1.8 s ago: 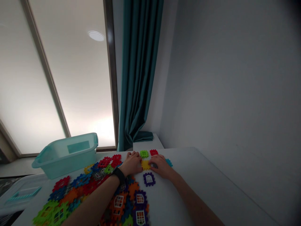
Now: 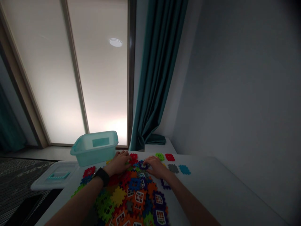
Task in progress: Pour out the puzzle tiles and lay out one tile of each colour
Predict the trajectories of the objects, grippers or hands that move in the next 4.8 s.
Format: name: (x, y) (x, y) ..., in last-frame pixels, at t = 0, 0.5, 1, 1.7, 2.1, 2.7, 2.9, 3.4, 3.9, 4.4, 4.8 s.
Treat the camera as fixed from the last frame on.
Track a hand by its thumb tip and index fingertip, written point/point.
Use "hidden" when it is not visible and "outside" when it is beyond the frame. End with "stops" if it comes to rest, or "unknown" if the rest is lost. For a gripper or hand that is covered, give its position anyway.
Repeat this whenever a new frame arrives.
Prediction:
purple tile with white window: (143, 165) (144, 162) (134, 176) (135, 174) (133, 172) (133, 173) (133, 172) (133, 172) (135, 178) (132, 179) (133, 174)
left hand: (130, 165)/(131, 164) (132, 166)/(135, 161) (128, 176)/(130, 174) (132, 181)/(132, 167) (130, 179)/(129, 166) (131, 180)/(130, 167) (131, 179)/(130, 166) (131, 179)/(131, 168) (129, 172)/(130, 178) (128, 170)/(127, 179) (129, 174)/(129, 180)
right hand: (147, 171)/(143, 167) (148, 169)/(144, 163) (139, 181)/(135, 176) (138, 173)/(137, 173) (141, 179)/(135, 172) (140, 178)/(134, 175) (140, 177)/(134, 174) (139, 178)/(132, 176) (137, 169)/(135, 172) (135, 173)/(133, 171) (139, 177)/(133, 176)

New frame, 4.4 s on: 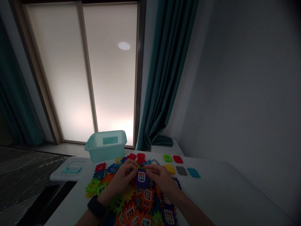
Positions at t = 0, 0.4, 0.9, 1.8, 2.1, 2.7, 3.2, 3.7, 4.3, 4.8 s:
purple tile with white window: (142, 176) (142, 172) (141, 171) (170, 175) (177, 181) (174, 183) stops
left hand: (138, 168)/(136, 176) (139, 171)/(139, 177) (139, 178)/(137, 166) (159, 180)/(159, 175) (171, 188)/(168, 177) (172, 192)/(167, 179) (170, 191)/(167, 179) (170, 192)/(167, 180) (168, 191)/(166, 179) (165, 187)/(164, 181)
right hand: (145, 171)/(142, 169) (149, 175)/(142, 174) (147, 179)/(142, 172) (175, 184)/(169, 175) (181, 189)/(176, 181) (179, 192)/(173, 182) (181, 191)/(176, 183) (181, 191)/(176, 184) (181, 192)/(175, 184) (183, 189)/(179, 182)

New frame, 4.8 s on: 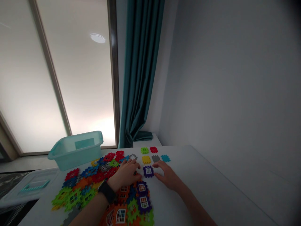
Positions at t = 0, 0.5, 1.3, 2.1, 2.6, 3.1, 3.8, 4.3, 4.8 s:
purple tile with white window: (144, 202) (144, 202) (143, 204) (129, 195) (108, 178) (106, 178) (104, 180) stops
lime green window tile: (149, 217) (149, 217) (148, 217) (138, 198) (119, 177) (118, 178) (120, 178) (119, 177) (122, 172)
left hand: (141, 176)/(140, 171) (134, 188)/(137, 185) (136, 208)/(139, 200) (126, 211)/(131, 188) (105, 185)/(107, 174) (105, 185)/(106, 174) (116, 190)/(116, 173) (113, 186)/(114, 174) (115, 183)/(116, 168)
right hand: (156, 174)/(152, 169) (151, 199)/(149, 196) outside/(146, 210) (138, 207)/(133, 195) (120, 184)/(118, 175) (118, 187)/(118, 177) (123, 186)/(121, 179) (125, 183)/(121, 182) (127, 172)/(127, 174)

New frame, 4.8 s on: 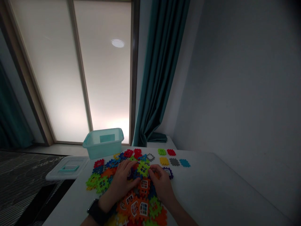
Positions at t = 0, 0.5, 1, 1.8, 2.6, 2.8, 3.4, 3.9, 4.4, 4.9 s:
lime green window tile: (143, 169) (141, 175) (140, 167) (135, 156) (136, 157) stops
left hand: (137, 177)/(138, 164) (140, 182)/(138, 169) (139, 174)/(138, 163) (130, 152)/(131, 156) (134, 163)/(133, 154) (134, 164)/(133, 155) (135, 165)/(134, 154) (133, 163)/(133, 154) (132, 156)/(130, 165) (132, 156)/(132, 164)
right hand: (149, 169)/(148, 171) (147, 169)/(144, 167) (146, 174)/(142, 163) (142, 157)/(139, 153) (140, 156)/(140, 158) (141, 165)/(138, 154) (144, 165)/(139, 158) (144, 162)/(140, 159) (142, 155)/(140, 157) (142, 156)/(140, 159)

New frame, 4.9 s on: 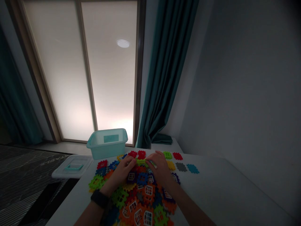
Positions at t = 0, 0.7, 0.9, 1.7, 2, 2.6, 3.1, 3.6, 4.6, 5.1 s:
lime green window tile: (141, 162) (143, 163) (153, 156) (170, 153) stops
left hand: (136, 159)/(135, 167) (140, 169)/(138, 158) (139, 164)/(141, 159) (161, 157)/(160, 151) (164, 159)/(162, 151) (166, 160)/(163, 153) (166, 160)/(163, 154) (150, 151)/(151, 149) (142, 158)/(144, 154) (144, 161)/(147, 150)
right hand: (147, 160)/(145, 162) (148, 169)/(143, 162) (157, 162)/(153, 156) (171, 157)/(168, 151) (172, 157)/(169, 153) (172, 159)/(169, 155) (172, 159)/(168, 155) (168, 157)/(165, 154) (155, 165)/(154, 161) (156, 162)/(152, 153)

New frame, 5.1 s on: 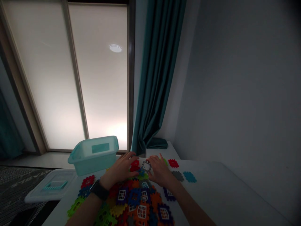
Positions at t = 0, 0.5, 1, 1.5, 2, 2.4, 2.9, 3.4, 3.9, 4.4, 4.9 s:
grey tile with white window: (147, 166) (141, 165) (140, 162) (140, 162) (142, 166) (139, 163) (141, 163) (142, 165) (139, 160) (142, 164) (143, 164)
left hand: (137, 174)/(140, 160) (139, 173)/(140, 161) (137, 169)/(138, 160) (138, 169)/(135, 160) (139, 174)/(140, 162) (137, 170)/(136, 159) (138, 169)/(137, 161) (138, 173)/(141, 159) (137, 167)/(137, 155) (139, 165)/(141, 169) (139, 170)/(140, 160)
right hand: (150, 173)/(145, 163) (146, 171)/(140, 164) (147, 167)/(142, 165) (144, 162)/(145, 160) (147, 163)/(143, 160) (146, 168)/(142, 164) (147, 167)/(141, 166) (147, 161)/(147, 165) (147, 166)/(142, 162) (145, 166)/(142, 166) (147, 162)/(145, 157)

